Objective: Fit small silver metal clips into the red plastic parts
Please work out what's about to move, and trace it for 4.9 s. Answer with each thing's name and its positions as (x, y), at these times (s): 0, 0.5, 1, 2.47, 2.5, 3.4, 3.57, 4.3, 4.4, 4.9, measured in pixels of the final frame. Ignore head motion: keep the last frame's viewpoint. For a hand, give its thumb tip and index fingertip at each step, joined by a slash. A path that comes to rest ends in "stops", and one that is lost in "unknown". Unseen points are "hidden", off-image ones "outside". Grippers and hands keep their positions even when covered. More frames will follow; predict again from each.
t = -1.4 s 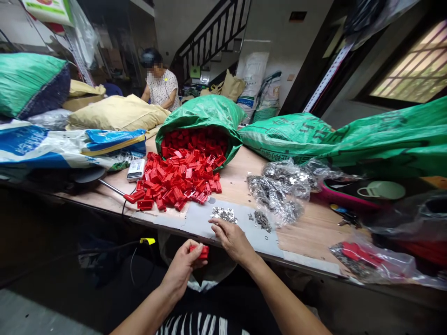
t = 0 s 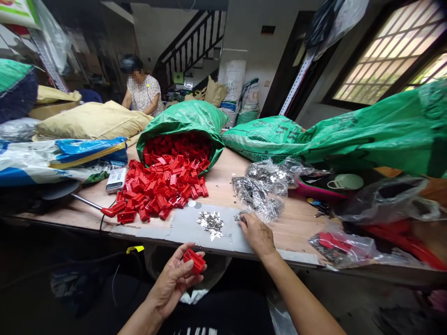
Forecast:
red plastic part: (195, 262) (195, 261) (198, 248) (201, 269) (201, 270) (194, 257) stops
small yellow-handled metal pick: hidden hidden (222, 245) (217, 257) (217, 258) hidden hidden hidden hidden hidden
small metal spring clip: hidden (242, 217) (211, 245) hidden hidden hidden hidden hidden hidden hidden
left hand: (195, 259)/(192, 246) (196, 259)/(192, 249) (205, 254)/(200, 238) (204, 274)/(207, 256) (204, 275)/(207, 257) (199, 263)/(195, 248) stops
right hand: (242, 221)/(241, 219) (245, 221)/(243, 219) (216, 244)/(215, 246) (207, 262)/(213, 259) (207, 264)/(213, 260) (213, 230)/(209, 228) (210, 229)/(208, 228) (210, 229)/(208, 228) (210, 228)/(208, 228) (213, 227)/(208, 226)

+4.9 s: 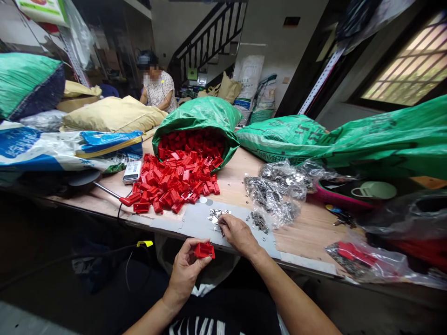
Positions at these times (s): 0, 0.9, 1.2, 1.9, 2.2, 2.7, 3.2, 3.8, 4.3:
red plastic part: (204, 250) (207, 237) (209, 240) (213, 247) (204, 242) (202, 233) (202, 234) (199, 235) (203, 244)
left hand: (210, 256)/(206, 244) (210, 238)/(207, 222) (212, 242)/(212, 226) (216, 257)/(214, 236) (210, 249)/(205, 234) (204, 239)/(209, 226) (205, 240)/(210, 228) (206, 240)/(205, 228) (199, 236)/(201, 237)
right hand: (224, 225)/(219, 224) (219, 246)/(214, 248) (217, 253)/(212, 256) (218, 253)/(225, 249) (219, 245)/(215, 240) (216, 240)/(210, 239) (215, 240)/(209, 240) (221, 238)/(214, 236) (212, 249)/(204, 236)

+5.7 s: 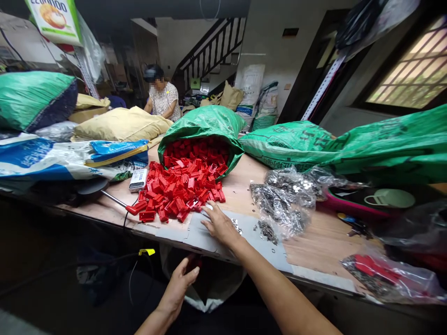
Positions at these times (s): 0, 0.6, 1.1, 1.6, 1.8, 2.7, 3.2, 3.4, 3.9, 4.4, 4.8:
red plastic part: hidden (197, 228) (210, 272) (212, 260) (213, 257) (217, 261) (221, 273) (222, 282) (218, 278) (208, 262) (206, 258)
small yellow-handled metal pick: hidden hidden hidden hidden hidden hidden (236, 262) (236, 271) (235, 272) (231, 263) (229, 257)
small metal spring clip: hidden hidden hidden hidden (250, 231) (225, 254) hidden hidden hidden hidden hidden
left hand: (199, 267)/(197, 254) (190, 249)/(198, 244) (209, 270)/(206, 253) (215, 267)/(208, 251) (214, 263)/(210, 249) (218, 267)/(218, 251) (220, 278)/(227, 265) (219, 286)/(228, 274) (218, 287)/(216, 268) (209, 270)/(207, 254) (208, 263)/(203, 246)
right hand: (204, 222)/(201, 208) (203, 254)/(195, 240) (254, 244)/(251, 242) (258, 229)/(256, 230) (253, 234)/(251, 234) (230, 255)/(224, 257) (225, 265)/(232, 262) (229, 275)/(232, 270) (227, 275)/(225, 268) (223, 239)/(223, 239) (224, 239)/(225, 239)

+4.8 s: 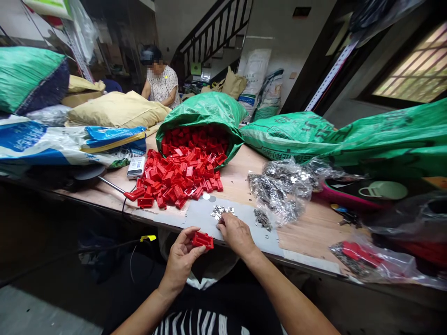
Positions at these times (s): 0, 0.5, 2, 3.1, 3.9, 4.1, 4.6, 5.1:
red plastic part: (203, 241) (203, 240) (206, 230) (207, 231) (204, 231) (203, 233) (208, 240) (210, 244)
left hand: (205, 246)/(200, 230) (208, 246)/(205, 231) (208, 235)/(215, 222) (208, 236)/(214, 224) (208, 237)/(210, 226) (210, 236)/(205, 227) (204, 233)/(207, 233) (206, 234)/(210, 235)
right hand: (221, 225)/(221, 226) (213, 235)/(215, 236) (221, 237)/(216, 236) (218, 238)/(213, 239) (221, 233)/(214, 229) (226, 234)/(220, 229) (218, 243)/(209, 231) (221, 236)/(211, 237)

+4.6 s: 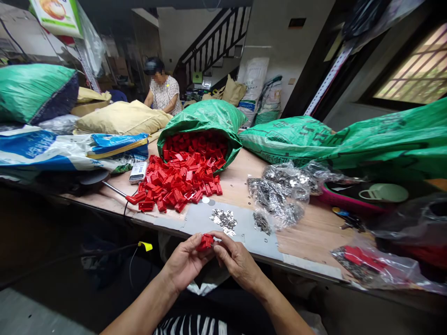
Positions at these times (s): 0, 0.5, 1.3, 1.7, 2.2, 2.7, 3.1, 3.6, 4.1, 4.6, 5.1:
red plastic part: (206, 243) (208, 246) (207, 245) (198, 251) hidden hidden hidden hidden hidden hidden hidden
red plastic part: hidden hidden hidden hidden hidden (195, 220) (203, 259) (203, 264) (201, 266) (201, 246) (205, 246)
small metal spring clip: hidden hidden hidden hidden hidden hidden hidden hidden hidden (233, 236) (217, 244)
left hand: (202, 235)/(205, 236) (204, 236)/(208, 238) (203, 240)/(199, 246) (197, 247)/(193, 250) (195, 253)/(193, 245) (190, 241)/(200, 242) (201, 254)/(204, 244) (207, 261)/(209, 247) (206, 261)/(207, 248) (202, 246)/(201, 231) (208, 250)/(205, 232)
right hand: (215, 246)/(207, 234) (218, 238)/(209, 240) (212, 241)/(215, 254) (209, 238)/(210, 248) (196, 204)/(200, 193) (195, 227)/(195, 210) (209, 273)/(208, 243) (259, 225)/(256, 222) (258, 224)/(257, 225) (234, 237)/(234, 238) (223, 246)/(220, 246)

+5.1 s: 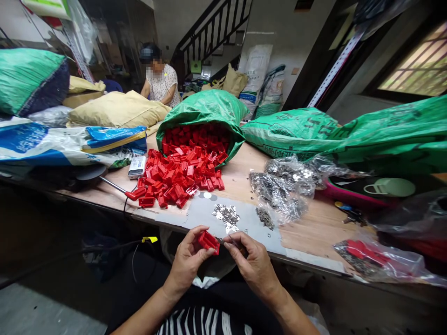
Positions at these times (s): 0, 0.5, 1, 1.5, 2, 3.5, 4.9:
red plastic part: (209, 243) (212, 251) (215, 258) (215, 257) (219, 256) (214, 252) (215, 243)
left hand: (212, 247)/(209, 229) (209, 242)/(219, 238) (214, 246)/(224, 244) (212, 245)/(221, 238) (215, 243)/(224, 242) (216, 255)/(215, 236) (215, 245)/(214, 225)
right hand: (228, 243)/(224, 243) (225, 244)/(220, 244) (225, 250)/(219, 252) (225, 245)/(227, 247) (226, 250)/(231, 250) (238, 227)/(237, 229) (227, 241)/(230, 244)

